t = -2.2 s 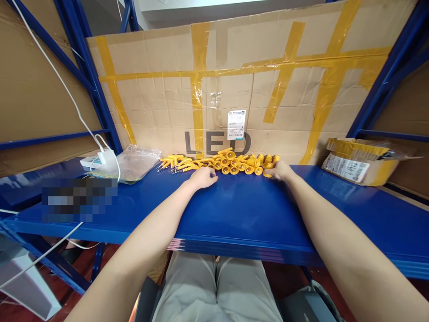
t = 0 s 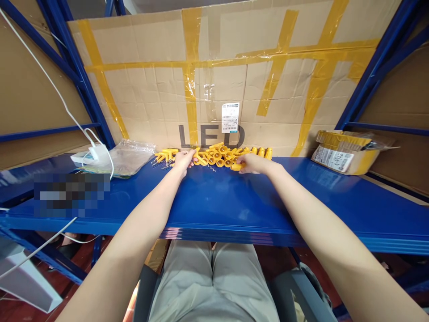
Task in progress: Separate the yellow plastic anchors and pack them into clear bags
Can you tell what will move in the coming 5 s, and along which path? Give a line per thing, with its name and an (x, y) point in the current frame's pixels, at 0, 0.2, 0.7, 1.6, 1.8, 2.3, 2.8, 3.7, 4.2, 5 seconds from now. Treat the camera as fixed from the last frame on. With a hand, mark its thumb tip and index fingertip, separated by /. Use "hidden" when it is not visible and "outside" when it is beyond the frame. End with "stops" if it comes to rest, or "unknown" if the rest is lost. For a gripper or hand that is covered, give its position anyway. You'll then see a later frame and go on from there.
yellow T-handle corkscrew: (198, 158) (199, 158) (199, 159) (210, 168) stops
yellow plastic corkscrew sleeve: (237, 166) (231, 168) (228, 169) (229, 167) (229, 168) (229, 168) (228, 171) (229, 169) stops
left hand: (197, 150)/(195, 154) (198, 152)/(197, 155) (199, 152)/(198, 155) (216, 173)/(214, 168) (213, 175)/(212, 169) (209, 175)/(209, 173) (208, 175)/(208, 174) (212, 175)/(211, 173) stops
right hand: (239, 173)/(236, 168) (233, 174)/(229, 170) (229, 175)/(227, 172) (232, 172)/(228, 169) (231, 173)/(227, 168) (229, 174)/(227, 165) (226, 176)/(231, 174) (223, 166)/(230, 171) (226, 176)/(228, 168) (226, 176)/(229, 169)

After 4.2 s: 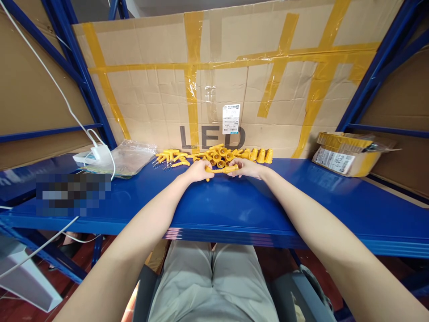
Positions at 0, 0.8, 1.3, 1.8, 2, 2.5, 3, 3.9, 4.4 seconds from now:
yellow T-handle corkscrew: (212, 171) (213, 171) (212, 170) (212, 170) (212, 170) (211, 171) (211, 171) (212, 164) (210, 159)
yellow plastic corkscrew sleeve: (231, 169) (231, 169) (230, 170) (230, 170) (230, 169) (228, 171) (229, 171) (226, 161) (228, 160)
left hand: (212, 175)/(211, 173) (212, 175)/(211, 173) (216, 176)/(211, 172) (218, 175)/(211, 172) (218, 176)/(210, 172) (219, 176)/(210, 172) (217, 176)/(211, 174) (212, 171)/(211, 174) (208, 166)/(207, 166)
right hand: (227, 177)/(229, 169) (227, 177)/(229, 170) (224, 171)/(229, 174) (224, 171)/(229, 175) (224, 172)/(227, 175) (225, 173)/(226, 174) (226, 173)/(226, 175) (227, 166)/(228, 155) (230, 168)/(232, 156)

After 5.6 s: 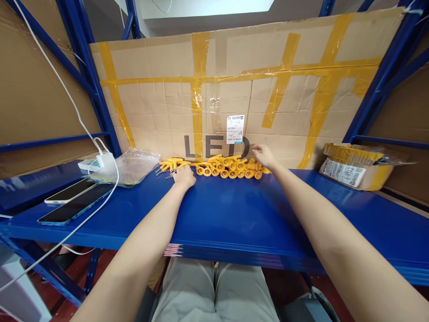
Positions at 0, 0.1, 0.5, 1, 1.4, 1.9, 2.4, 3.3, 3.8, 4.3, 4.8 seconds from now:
yellow T-handle corkscrew: (184, 166) (184, 166) (184, 166) (187, 162) (195, 163) (197, 163) (200, 165) (204, 172) (209, 177) (214, 180) (214, 180)
yellow plastic corkscrew sleeve: hidden (274, 167) (273, 166) (266, 171) (267, 171) (268, 172) (264, 160) (234, 181) stops
left hand: (192, 177)/(190, 168) (189, 179)/(189, 169) (188, 178)/(189, 170) (190, 162)/(188, 160) (199, 164)/(196, 164) (199, 158)/(196, 161) (204, 163)/(200, 164) (203, 169)/(202, 165) (210, 174)/(210, 168) (210, 186)/(212, 183) (212, 186)/(213, 183)
right hand: (254, 150)/(249, 149) (272, 154)/(270, 148) (269, 169)/(270, 160) (260, 172)/(260, 169) (261, 174)/(259, 172) (265, 176)/(261, 174) (262, 162)/(264, 155) (236, 186)/(236, 180) (232, 185)/(232, 180) (232, 185)/(231, 180) (228, 181)/(233, 181)

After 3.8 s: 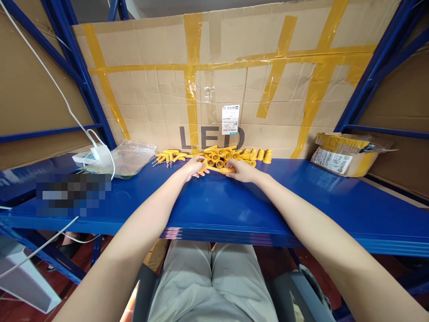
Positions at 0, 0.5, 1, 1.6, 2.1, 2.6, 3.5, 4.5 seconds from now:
left hand: (206, 164)/(205, 159) (206, 176)/(208, 173) stops
right hand: (227, 174)/(227, 169) (226, 174)/(226, 170) (223, 171)/(228, 171) (222, 176)/(227, 172) (222, 175)/(227, 179) (223, 176)/(229, 171) stops

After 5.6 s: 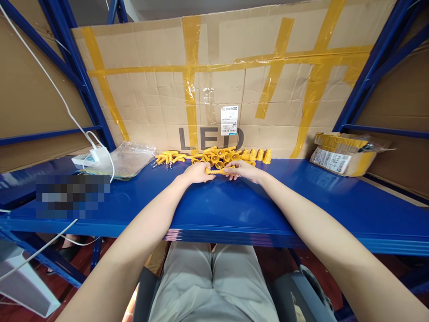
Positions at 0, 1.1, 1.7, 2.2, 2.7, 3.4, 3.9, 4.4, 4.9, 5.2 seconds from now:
yellow T-handle corkscrew: (211, 172) (225, 133) (205, 148) stops
yellow plastic corkscrew sleeve: (228, 171) (236, 137) (214, 150) stops
yellow plastic corkscrew sleeve: hidden (266, 156) (266, 156) (266, 156) (268, 154) (259, 163) (260, 166) stops
left hand: (214, 177)/(209, 174) (211, 168)/(210, 172) (213, 176)/(213, 177) (214, 176)/(213, 177) (214, 176)/(213, 176) (213, 176)/(213, 177) (184, 167)/(178, 163) (183, 168)/(179, 163) (182, 165)/(178, 160) (176, 159)/(177, 155)
right hand: (221, 171)/(225, 173) (231, 138)/(231, 134) (207, 157)/(204, 153) (221, 137)/(219, 133) (255, 157)/(249, 151) (256, 151)/(256, 154) (258, 154)/(258, 156) (255, 159)/(258, 158) stops

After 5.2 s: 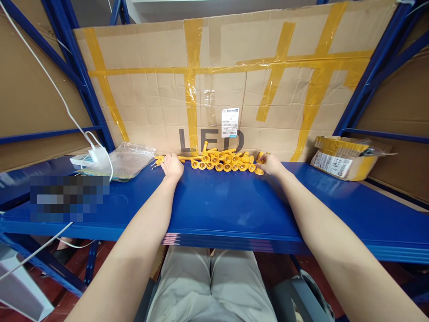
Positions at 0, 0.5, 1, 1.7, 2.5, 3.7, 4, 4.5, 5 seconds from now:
yellow T-handle corkscrew: (172, 158) (190, 162) (196, 172) (209, 176) stops
yellow plastic corkscrew sleeve: (259, 170) hidden hidden (236, 175) (230, 173) stops
left hand: (176, 161)/(177, 157) (195, 163)/(197, 164) (191, 172)/(193, 167) (206, 178)/(205, 177) (208, 176)/(209, 175) stops

